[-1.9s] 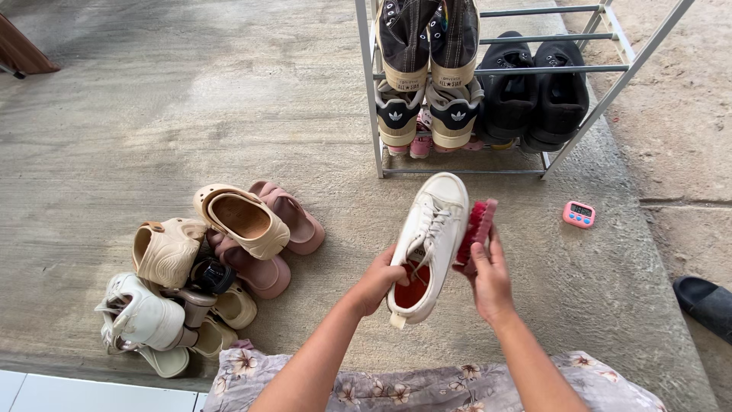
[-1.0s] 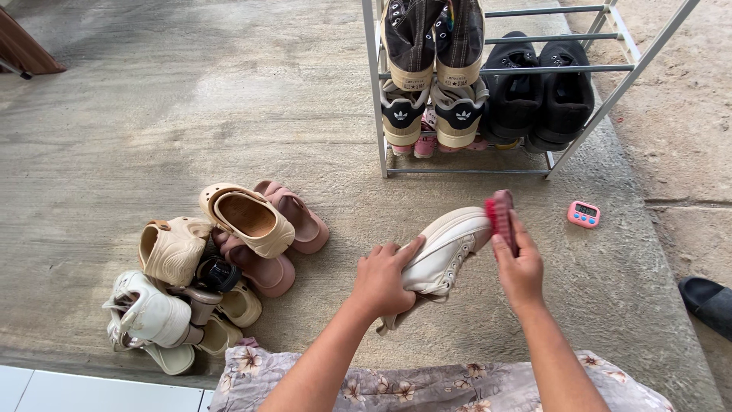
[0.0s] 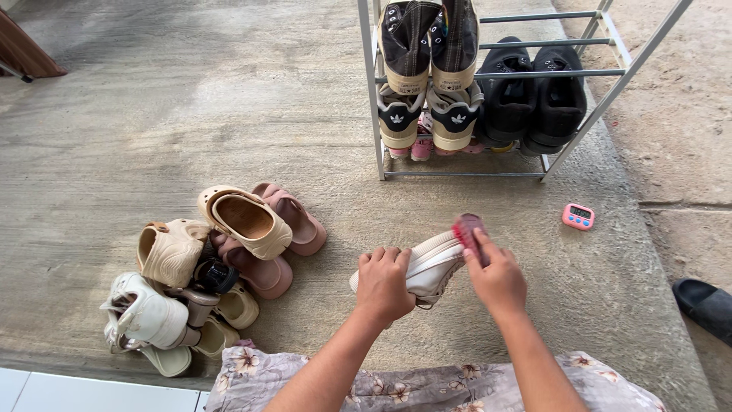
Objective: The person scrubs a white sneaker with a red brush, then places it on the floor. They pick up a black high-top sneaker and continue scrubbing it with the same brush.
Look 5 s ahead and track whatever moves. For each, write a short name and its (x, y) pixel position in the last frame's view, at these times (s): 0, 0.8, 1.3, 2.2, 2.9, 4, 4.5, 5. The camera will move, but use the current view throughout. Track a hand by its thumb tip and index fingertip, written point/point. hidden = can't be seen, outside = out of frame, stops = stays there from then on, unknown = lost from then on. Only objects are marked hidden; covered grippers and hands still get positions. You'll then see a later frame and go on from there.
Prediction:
white low-top sneaker: (423, 268) (420, 266) (420, 261) (420, 267) (426, 263) (446, 268) (394, 240) (437, 255)
red scrub brush: (471, 238) (476, 239) (468, 238) (469, 237) (488, 233) (504, 233) (436, 263) (489, 240)
left hand: (405, 287)/(407, 251) (403, 286)/(398, 242) (402, 280)/(398, 245) (404, 284)/(407, 250) (402, 284)/(409, 249) (421, 295)/(432, 273) (395, 269)/(383, 234) (416, 280)/(426, 257)
right hand: (467, 253)/(480, 231) (470, 253)/(484, 232) (466, 255)/(476, 231) (466, 255)/(477, 233) (484, 250)/(497, 230) (499, 242)/(509, 224) (437, 262)/(435, 239) (486, 243)/(489, 226)

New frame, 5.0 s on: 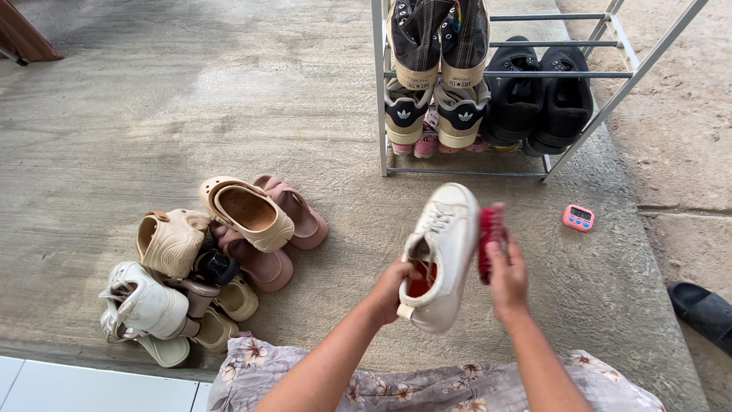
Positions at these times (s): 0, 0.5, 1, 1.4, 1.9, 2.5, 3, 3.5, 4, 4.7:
white low-top sneaker: (440, 255) (450, 271) (431, 249) (441, 253) (416, 236) (413, 241) (404, 234) (449, 264) (395, 230) (407, 231)
red scrub brush: (492, 241) (519, 236) (471, 253) (487, 247) (450, 256) (453, 259) (444, 267) (497, 255) (434, 276) (443, 263)
left hand: (419, 279)/(429, 257) (416, 287)/(433, 269) (411, 273)/(418, 243) (421, 286)/(423, 238) (410, 271)/(396, 224) (405, 265)/(406, 238) (395, 254)/(399, 231) (421, 281)/(435, 261) (392, 251)/(387, 219) (402, 257)/(398, 222)
right hand: (490, 245)/(492, 228) (525, 239)/(523, 224) (466, 256)/(473, 237) (479, 251)/(490, 233) (448, 269)/(453, 244) (454, 264)/(455, 240) (448, 272)/(447, 254) (499, 253)/(505, 239) (437, 274)/(437, 260) (445, 264)/(447, 241)

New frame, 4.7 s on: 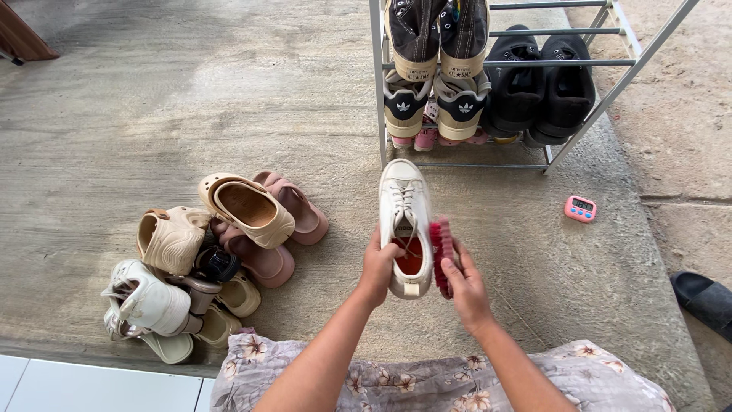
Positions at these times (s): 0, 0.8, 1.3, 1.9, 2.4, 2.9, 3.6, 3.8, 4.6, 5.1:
white low-top sneaker: (406, 227) (434, 251) (418, 257) (418, 266) (420, 261) (429, 256) (431, 248) (431, 245) (441, 253) (422, 231)
red scrub brush: (443, 257) (471, 233) (440, 253) (439, 254) (463, 236) (485, 228) (481, 229) (464, 235) (497, 232) (464, 245)
left hand: (401, 253)/(397, 217) (418, 282)/(419, 233) (412, 279)/(403, 233) (413, 282)/(410, 249) (410, 276)/(408, 247) (413, 279)/(407, 241) (409, 275)/(406, 245) (409, 270)/(407, 240) (416, 277)/(419, 249) (398, 254)/(407, 244)
right hand: (445, 259)/(446, 236) (465, 251)/(477, 223) (441, 275)/(442, 241) (436, 274)/(440, 244) (456, 256)/(466, 230) (473, 241)/(489, 220) (473, 246)/(485, 227) (461, 253)/(470, 229) (495, 238)/(504, 221) (467, 253)/(468, 235)

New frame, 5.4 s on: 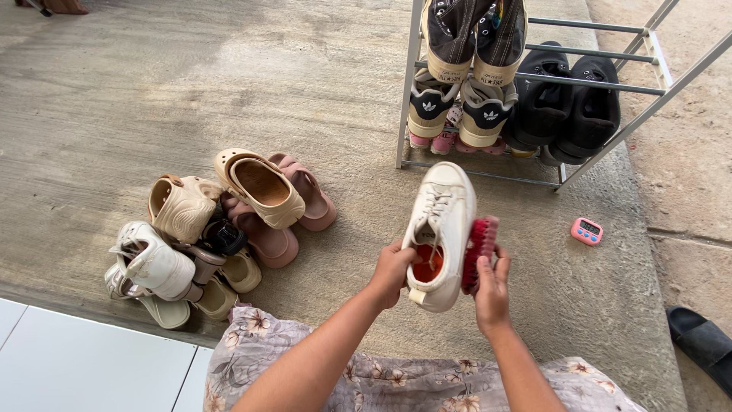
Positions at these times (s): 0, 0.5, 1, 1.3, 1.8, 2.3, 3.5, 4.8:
white low-top sneaker: (440, 235) (414, 220) (459, 255) (407, 216) (457, 254) (416, 223) (444, 249) (407, 232)
red scrub brush: (480, 254) (456, 260) (509, 251) (452, 263) (507, 252) (457, 261) (511, 245) (458, 251)
left hand: (415, 260)/(423, 249) (397, 241)/(401, 235) (428, 269)/(438, 266) (392, 240)/(399, 233) (430, 272)/(439, 267) (401, 244)/(409, 235) (412, 258)/(424, 253) (384, 227)/(409, 227)
right hand: (484, 259)/(486, 244) (462, 262)/(458, 247) (507, 253)/(511, 243) (456, 265)/(451, 251) (509, 252)/(511, 243) (461, 265)/(459, 250) (514, 251)/(516, 234) (454, 281)/(459, 246)

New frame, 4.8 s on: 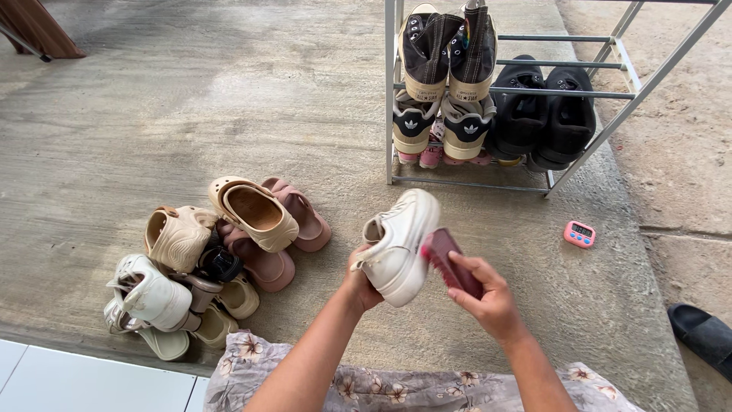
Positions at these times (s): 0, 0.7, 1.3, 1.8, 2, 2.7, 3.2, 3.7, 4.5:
white low-top sneaker: (400, 247) (402, 254) (444, 273) (371, 220) (397, 228) (448, 274) (392, 224) (402, 229) (436, 281)
red scrub brush: (451, 263) (452, 274) (505, 245) (428, 277) (442, 276) (528, 246) (445, 269) (460, 266) (491, 263)
left hand: (376, 244)/(402, 242) (382, 242)/(410, 249) (413, 274)/(422, 275) (362, 239)/(370, 232) (387, 253)/(395, 243) (405, 289)/(424, 280) (398, 259)/(375, 216) (414, 273)/(374, 225) (387, 257)/(386, 237)
right hand: (449, 293)/(450, 258) (457, 305)/(451, 266) (502, 255)/(510, 233) (434, 287)/(433, 263) (445, 281)/(445, 260) (542, 254)/(535, 234) (446, 282)/(444, 261) (451, 278)/(468, 255) (501, 299)/(488, 252)

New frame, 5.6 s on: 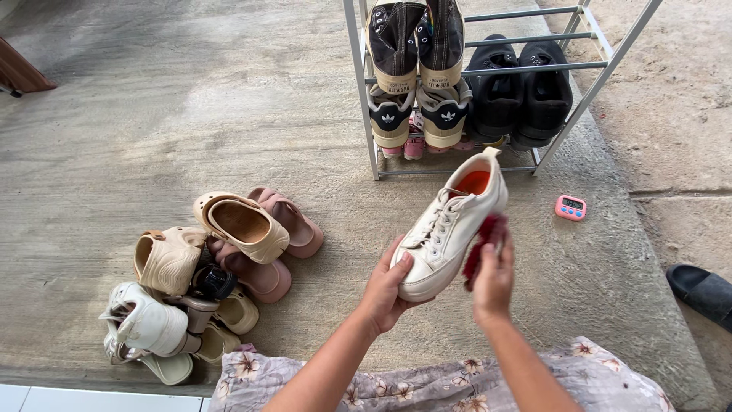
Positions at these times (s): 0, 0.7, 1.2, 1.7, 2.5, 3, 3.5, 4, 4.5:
white low-top sneaker: (448, 229) (425, 220) (441, 238) (427, 293) (431, 295) (438, 237) (409, 213) (436, 230) (412, 222)
red scrub brush: (485, 250) (450, 265) (529, 236) (485, 267) (460, 264) (517, 232) (442, 267) (488, 236) (451, 255)
left hand: (408, 253)/(404, 235) (391, 244)/(387, 229) (391, 258)/(395, 225) (375, 288)/(394, 257) (386, 289)/(405, 259) (380, 255)/(377, 222) (392, 248)/(379, 225) (404, 262)/(410, 250) (394, 255)/(389, 238)
right hand: (489, 244)/(502, 220) (451, 263)/(459, 239) (535, 232)/(532, 210) (496, 286)/(478, 255) (471, 285)/(454, 252) (527, 238)/(524, 212) (443, 272)/(443, 240) (481, 247)/(493, 214) (451, 258)/(456, 230)

